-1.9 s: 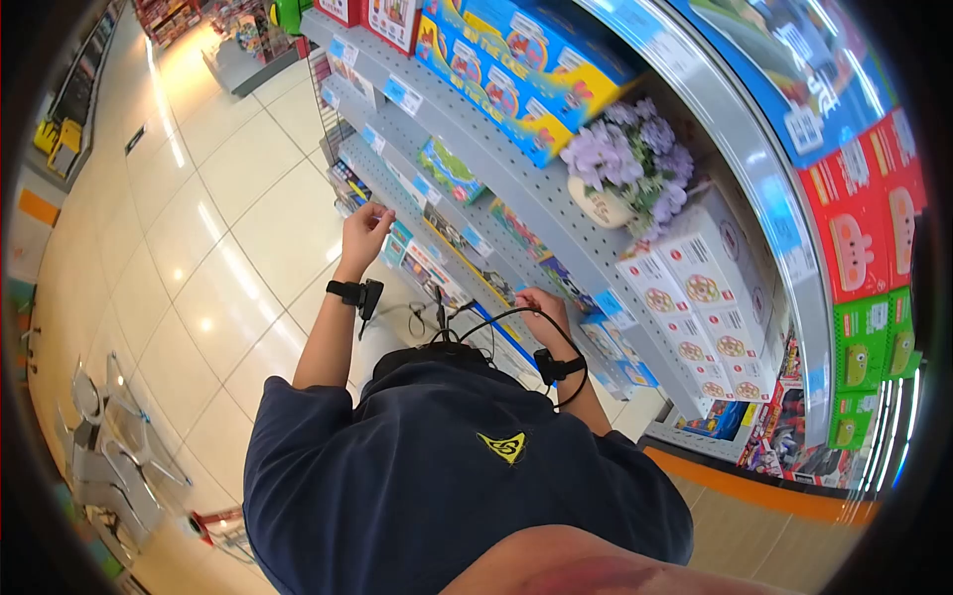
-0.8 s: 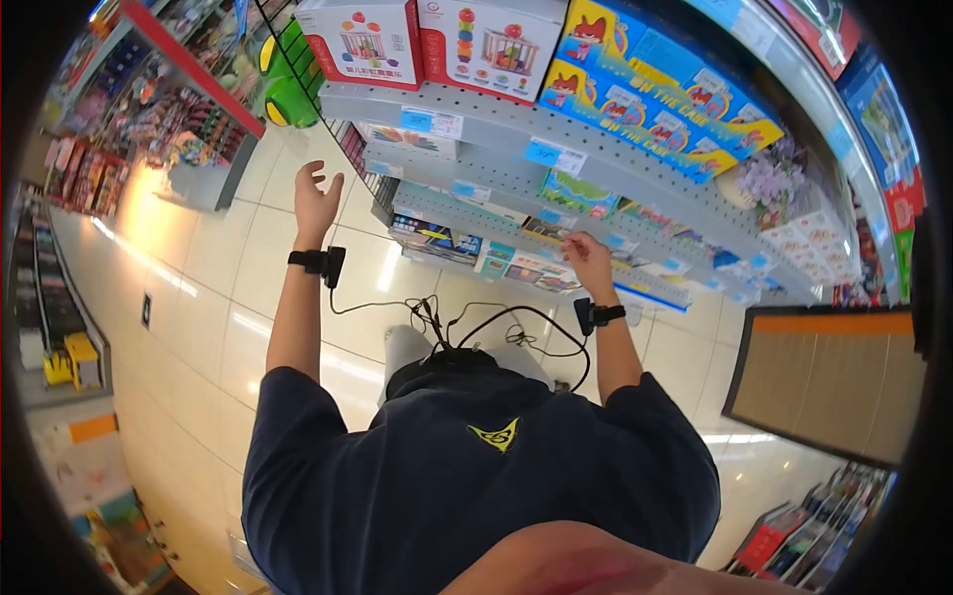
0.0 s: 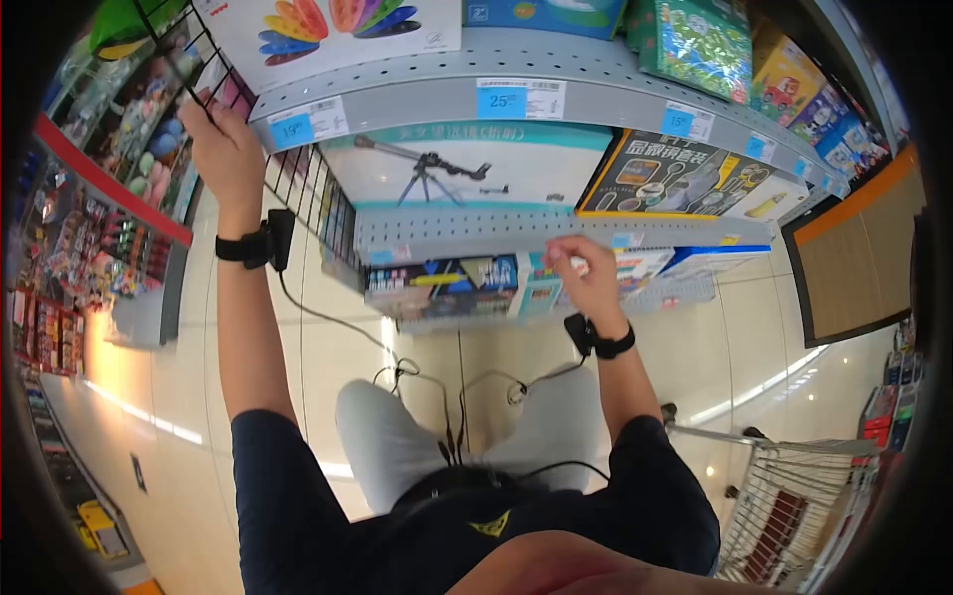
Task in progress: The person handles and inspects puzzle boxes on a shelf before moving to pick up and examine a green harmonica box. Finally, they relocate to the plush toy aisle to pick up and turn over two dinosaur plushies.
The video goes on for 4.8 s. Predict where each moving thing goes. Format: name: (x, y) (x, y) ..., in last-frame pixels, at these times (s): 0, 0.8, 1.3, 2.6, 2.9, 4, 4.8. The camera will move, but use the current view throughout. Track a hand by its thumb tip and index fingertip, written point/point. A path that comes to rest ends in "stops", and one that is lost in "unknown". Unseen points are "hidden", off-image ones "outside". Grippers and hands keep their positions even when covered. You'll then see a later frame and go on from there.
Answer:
green paper-cut box: (697, 45) (704, 32) (699, 26) (693, 49) (709, 34) (695, 48) (695, 48)
right hand: (554, 253)/(550, 247) (682, 79)/(749, 48) (665, 69)/(743, 50) (675, 77)/(746, 54) (680, 71)/(745, 34) unknown

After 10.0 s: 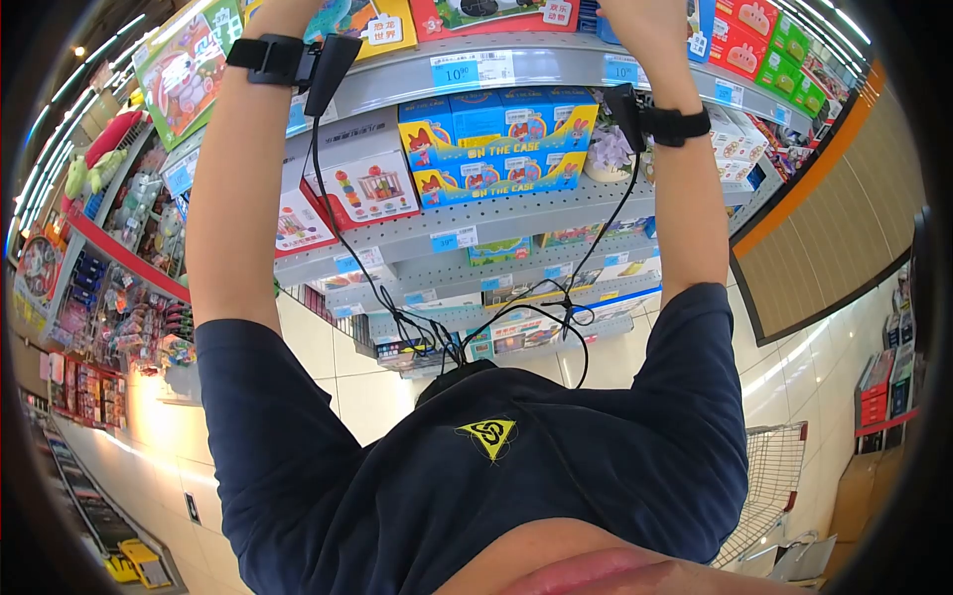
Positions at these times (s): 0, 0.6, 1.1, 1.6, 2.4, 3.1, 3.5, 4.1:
left hand: outside (286, 260)/(293, 258) (230, 187)/(228, 177) (245, 57)/(234, 59) (264, 345)/(267, 351) (289, 348)/(293, 343) (321, 345)/(323, 337) (377, 334)/(375, 324)
right hand: outside (580, 193)/(585, 189) (487, 176)/(496, 175) (377, 56)/(399, 51) (509, 332)/(514, 329) (470, 344)/(469, 343) (516, 340)/(520, 337) (603, 349)/(607, 346)

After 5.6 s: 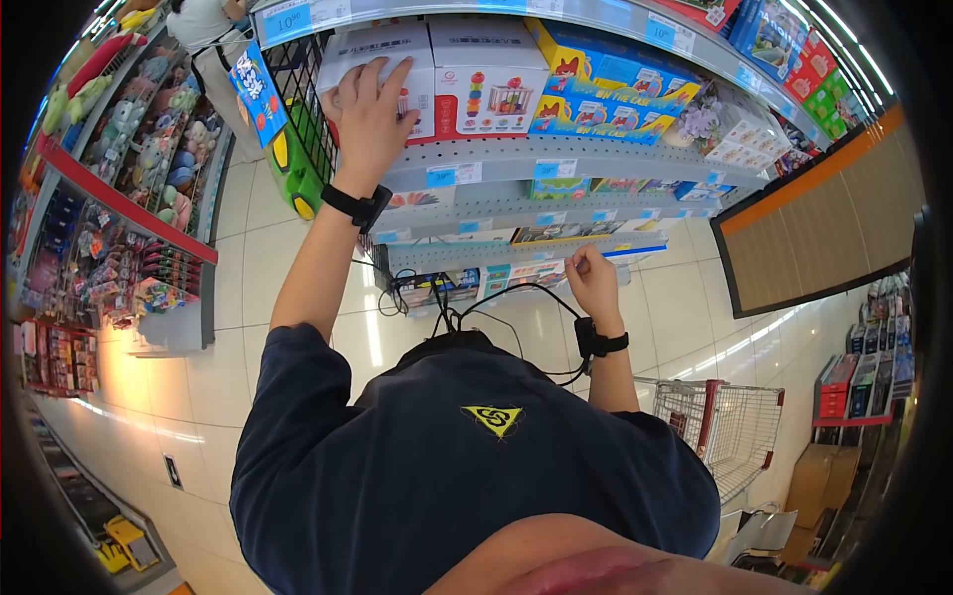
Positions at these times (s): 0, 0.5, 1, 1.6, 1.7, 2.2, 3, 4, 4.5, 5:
left hand: (413, 116)/(412, 63) (343, 137)/(329, 105) (360, 135)/(329, 101) (416, 123)/(408, 99) (428, 124)/(419, 104) (535, 189)/(528, 183) (539, 188)/(518, 180) (544, 193)/(521, 173) (524, 202)/(505, 186) (445, 260)/(449, 258)
right hand: (568, 261)/(576, 262) (609, 255)/(617, 254) (672, 266)/(677, 265) (683, 297)/(685, 295) (685, 301)/(688, 300) (685, 323)/(689, 324) (661, 337)/(665, 337) (664, 311)/(668, 311) (682, 327)/(686, 328) (679, 327)/(681, 326)

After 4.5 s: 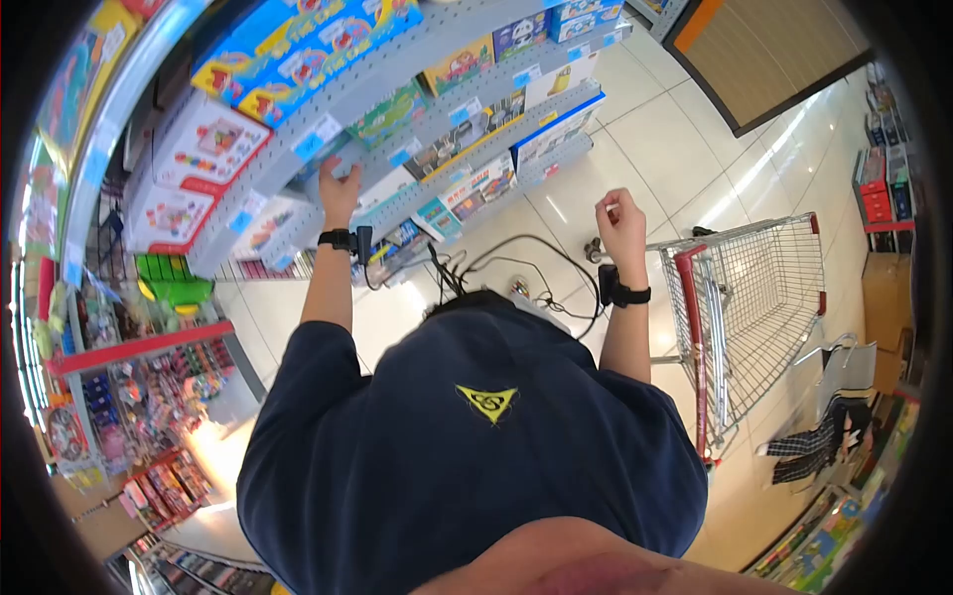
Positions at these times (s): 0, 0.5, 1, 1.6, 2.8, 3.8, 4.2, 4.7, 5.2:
left hand: (355, 164)/(335, 159) (307, 268)/(313, 262) (297, 334)/(303, 330) (259, 353)/(266, 351) unknown
right hand: (600, 205)/(605, 203) (598, 204)/(600, 201) (513, 199)/(513, 197) (465, 236)/(470, 236) unknown

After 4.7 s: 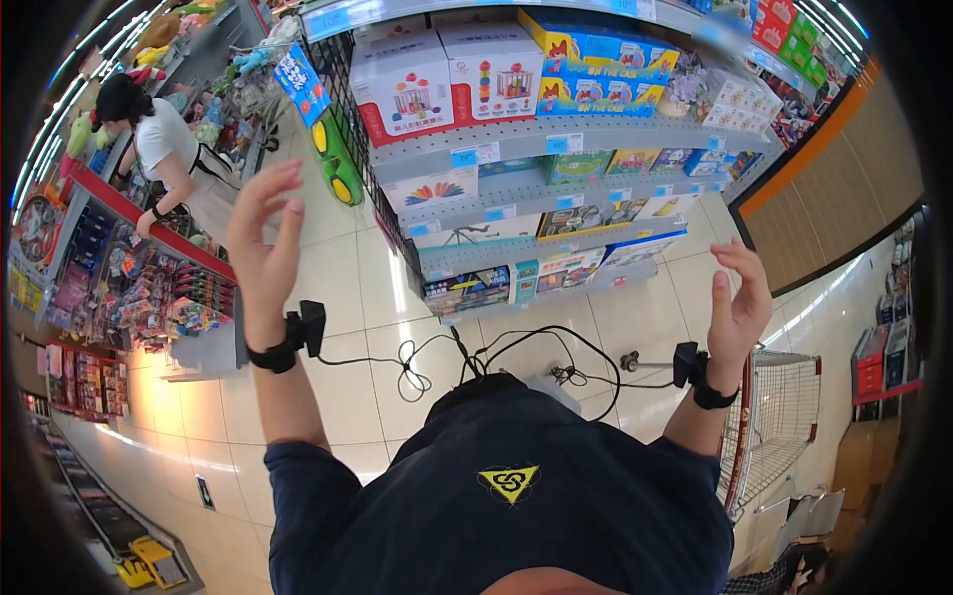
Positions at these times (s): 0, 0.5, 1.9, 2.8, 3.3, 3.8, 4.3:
left hand: (295, 200)/(295, 172) (378, 211)/(376, 201) (503, 167)/(480, 124) (521, 166)/(499, 121) (566, 178)/(553, 142) (595, 176)/(590, 155) (634, 155)/(637, 120)
right hand: (720, 276)/(724, 259) (755, 346)/(762, 353) (739, 220)/(745, 216) (741, 129)/(745, 124) (715, 159)/(720, 143) (741, 223)/(743, 219) (749, 237)/(750, 234)

